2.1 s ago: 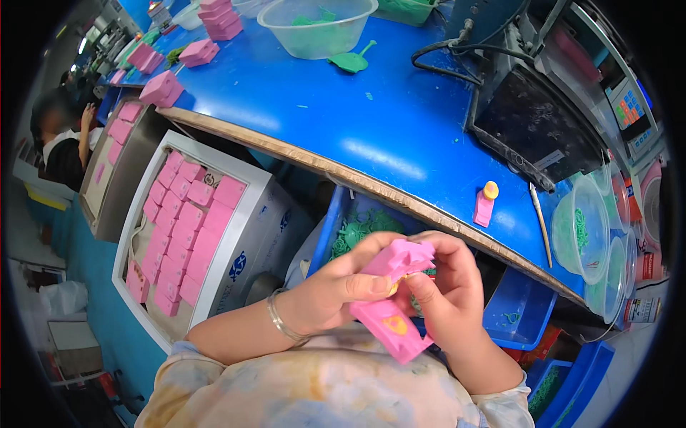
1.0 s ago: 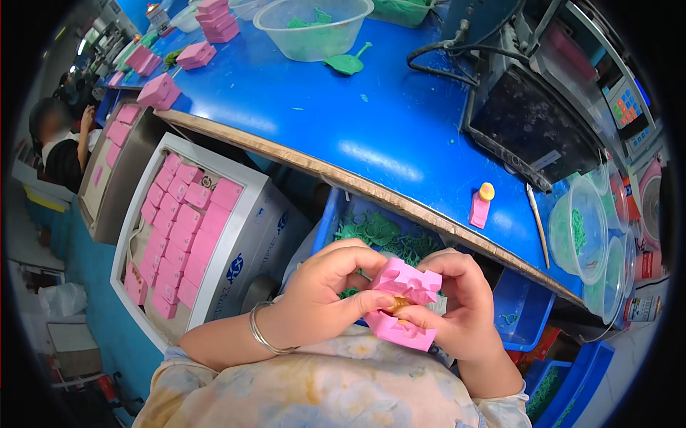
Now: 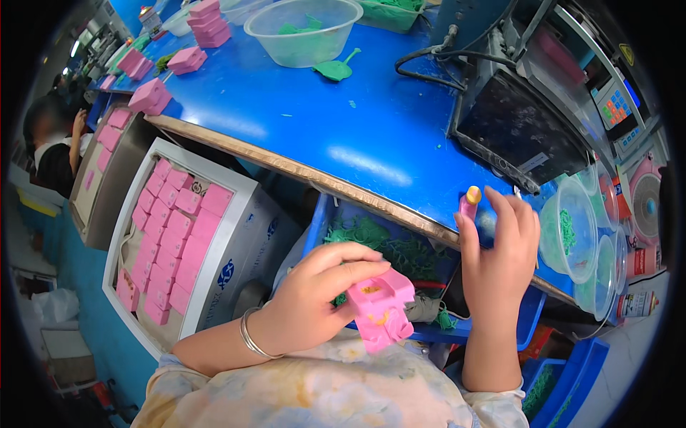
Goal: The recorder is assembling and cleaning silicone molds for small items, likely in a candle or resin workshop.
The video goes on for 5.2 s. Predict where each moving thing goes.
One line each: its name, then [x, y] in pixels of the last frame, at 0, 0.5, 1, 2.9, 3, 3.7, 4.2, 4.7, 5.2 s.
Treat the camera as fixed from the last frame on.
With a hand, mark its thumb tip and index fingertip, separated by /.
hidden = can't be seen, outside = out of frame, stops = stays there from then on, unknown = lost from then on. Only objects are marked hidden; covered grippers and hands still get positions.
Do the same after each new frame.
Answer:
pink split silicone mold: [381, 308] [382, 299] [379, 302] [388, 310] [389, 313] [372, 330] [387, 296] [391, 298] [385, 276]
pink mold insert with yellow tip: [468, 205] [408, 282] [398, 293] hidden hidden hidden hidden hidden hidden
left hand: [368, 299]/[382, 268] [360, 299]/[371, 279] [356, 303]/[389, 275] [380, 305]/[379, 276] [380, 306]/[379, 278] [386, 305]/[384, 287] [374, 293]/[377, 264] [382, 301]/[398, 259] [374, 294]/[391, 239]
right hand: [463, 222]/[491, 196] [424, 297]/[415, 261] [424, 310]/[419, 287] [393, 301]/[402, 271] [391, 303]/[401, 274] [362, 338]/[363, 317] [393, 296]/[405, 270] [397, 295]/[404, 269] [391, 303]/[403, 274]

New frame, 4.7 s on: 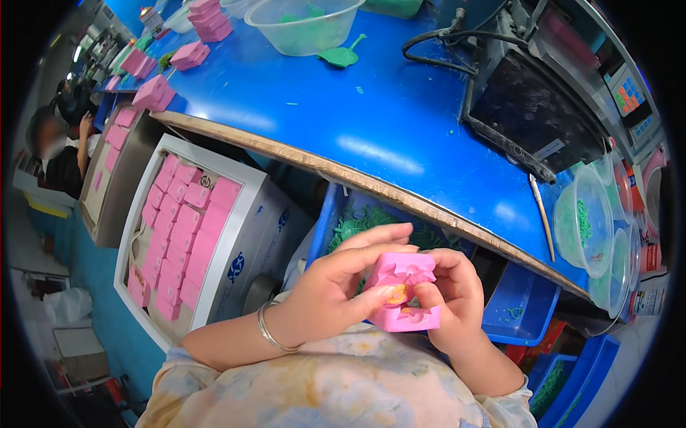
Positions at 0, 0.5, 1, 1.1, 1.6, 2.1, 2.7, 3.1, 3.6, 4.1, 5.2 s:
pink split silicone mold: [403, 291] [397, 268] [392, 285] [398, 290] [439, 275] [386, 134] [382, 129] [461, 249] [377, 127] [443, 235] [605, 92]
clear plastic plate: [560, 88] [560, 88] [560, 88] [560, 88] [560, 88] [539, 80] [539, 142] [532, 171] [398, 255] [436, 236] [590, 151]
wide pink silicone mold block: [571, 42] [571, 42] [571, 42] [571, 42] [571, 42] [571, 42] [612, 90] [587, 117] [474, 88] [341, 89] [343, 110]
left hand: [393, 294]/[410, 250] [385, 287]/[403, 229] [391, 317]/[401, 259] [391, 324]/[394, 270] [427, 302]/[450, 245] [344, 206]/[395, 123] [393, 226]/[362, 43] [458, 318]/[512, 64] [375, 169]/[379, 80] [411, 285]/[437, 259] [352, 145]/[327, 89]
right hand: [410, 287]/[416, 260] [403, 296]/[415, 265] [401, 297]/[431, 261] [398, 319]/[423, 272] [432, 300]/[471, 247] [610, 138]/[573, 130] [606, 292]/[560, 222] [571, 274]/[520, 231] [434, 316]/[394, 297] [414, 314]/[396, 276] [641, 237]/[601, 172]

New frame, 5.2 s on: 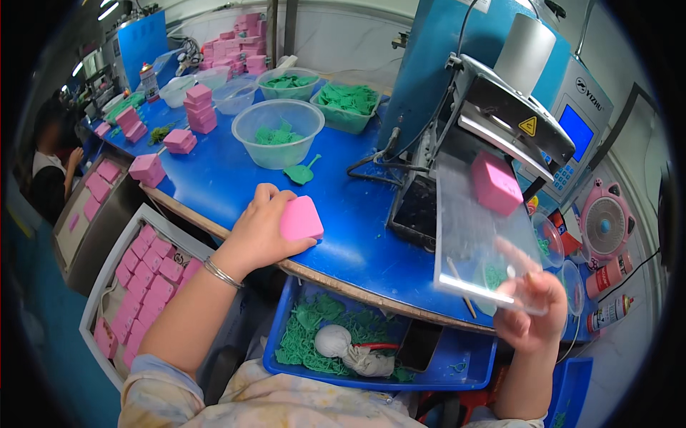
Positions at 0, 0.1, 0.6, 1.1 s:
pink split silicone mold: [496, 183] [493, 166] [483, 145] hidden
clear plastic plate: [485, 230] [490, 215] [479, 180] [474, 174]
left hand: [306, 244]/[289, 198] [307, 245]/[291, 194] [318, 244]/[298, 178] [314, 238]/[301, 189]
right hand: [540, 276]/[495, 243] [544, 252]/[505, 223] [534, 217]/[510, 231] [520, 210]/[493, 223]

